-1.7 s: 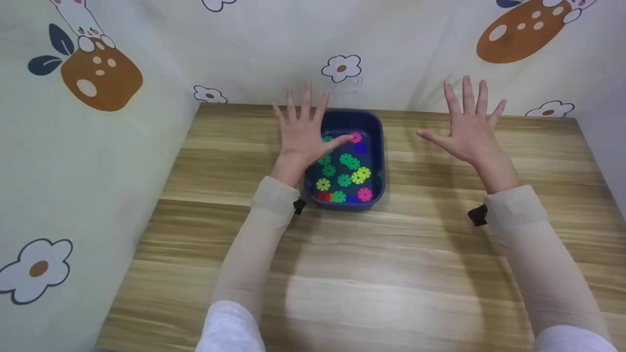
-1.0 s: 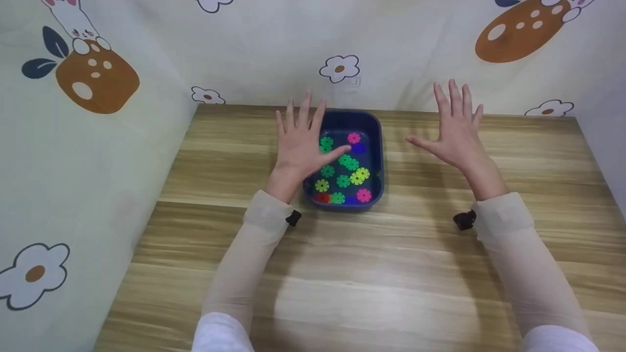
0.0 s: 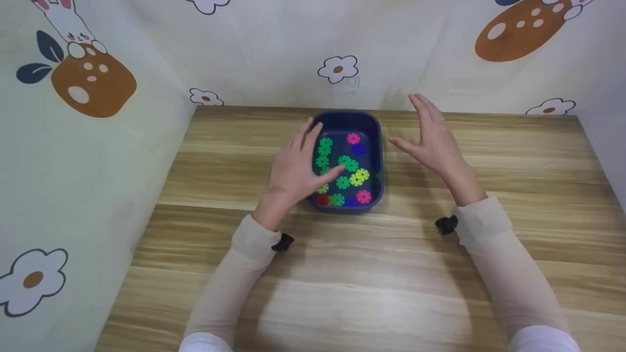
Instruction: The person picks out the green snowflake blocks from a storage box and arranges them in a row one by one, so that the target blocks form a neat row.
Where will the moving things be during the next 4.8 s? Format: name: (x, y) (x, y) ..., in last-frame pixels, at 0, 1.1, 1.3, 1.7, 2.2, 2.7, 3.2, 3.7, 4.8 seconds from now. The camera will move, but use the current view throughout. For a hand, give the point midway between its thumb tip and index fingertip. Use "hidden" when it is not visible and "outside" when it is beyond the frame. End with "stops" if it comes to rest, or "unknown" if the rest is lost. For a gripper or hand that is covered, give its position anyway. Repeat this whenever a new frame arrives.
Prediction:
left hand: (328, 147) (316, 181) (315, 183) (311, 185) stops
right hand: (397, 120) (375, 129) unknown

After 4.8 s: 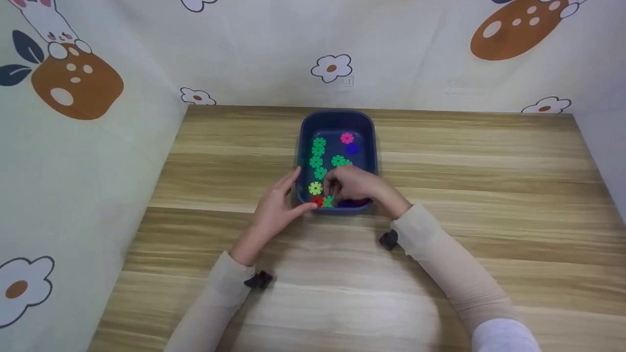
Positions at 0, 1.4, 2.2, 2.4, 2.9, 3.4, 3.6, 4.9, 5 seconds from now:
green snowflake block: (329, 200) (325, 194) (324, 178) (327, 173) (334, 163) (343, 152) (347, 149) (375, 129) (378, 128)
right hand: (327, 203) (321, 191) (322, 175) (325, 171) (334, 159) (343, 149) (347, 146) (378, 127) (381, 126)

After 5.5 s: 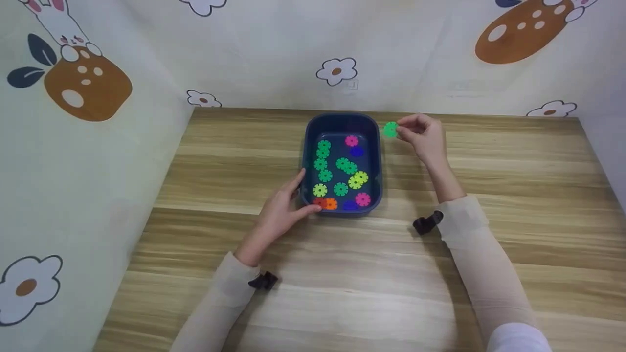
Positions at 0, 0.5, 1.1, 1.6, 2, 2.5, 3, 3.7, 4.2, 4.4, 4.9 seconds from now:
green snowflake block: (391, 129) (397, 132) (399, 140) stops
right hand: (394, 129) (400, 133) (402, 141) (403, 143) (404, 142) (405, 139) (403, 135) (393, 129) (384, 128) (379, 127) (364, 129)

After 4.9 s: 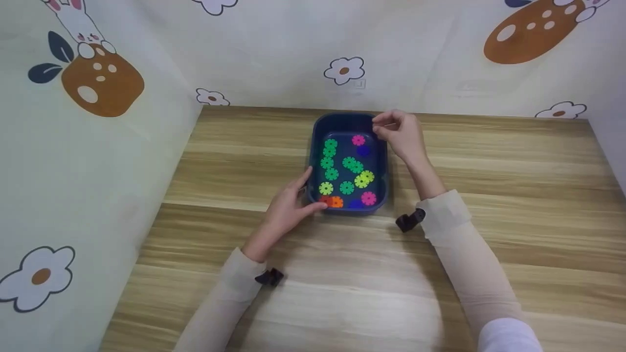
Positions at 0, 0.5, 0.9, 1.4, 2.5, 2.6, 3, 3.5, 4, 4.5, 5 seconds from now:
green snowflake block: (332, 174) (332, 174) (332, 174) (332, 174) (332, 174) (332, 174) (332, 177) (332, 176) (330, 173) (329, 167) (335, 155)
right hand: (371, 128) (353, 134) (341, 140) (332, 149) (328, 168) (328, 172) (328, 181) (328, 175) (326, 171) (327, 164) (335, 153)

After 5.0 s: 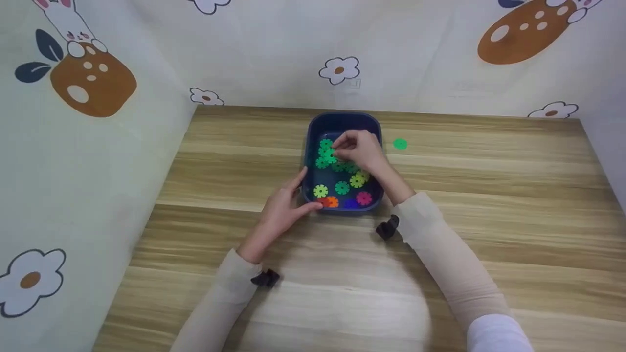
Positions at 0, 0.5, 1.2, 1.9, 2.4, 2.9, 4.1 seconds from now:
green snowflake block: (331, 155) (346, 143) (364, 133) (383, 127) (396, 128) (405, 130) (414, 142)
right hand: (330, 153) (345, 142) (365, 132) (384, 126) (397, 128) (406, 131) (416, 142)

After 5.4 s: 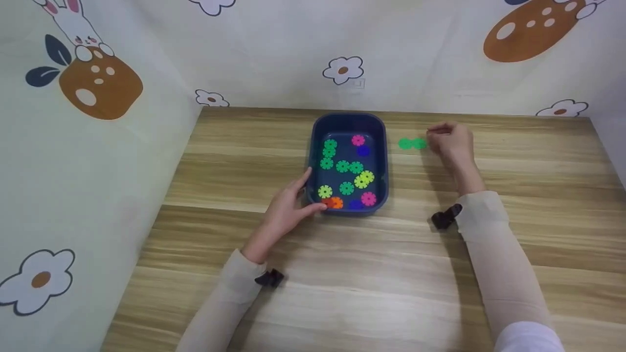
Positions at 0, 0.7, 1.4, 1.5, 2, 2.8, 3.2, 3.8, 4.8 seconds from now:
green snowflake block: (327, 163) (327, 163) (327, 163) (327, 163) (327, 163) (327, 163) (327, 163) (325, 172) (329, 181)
right hand: (425, 136) (419, 129) (403, 125) (400, 125) (384, 126) (350, 136) (333, 149) (325, 168) (328, 179)

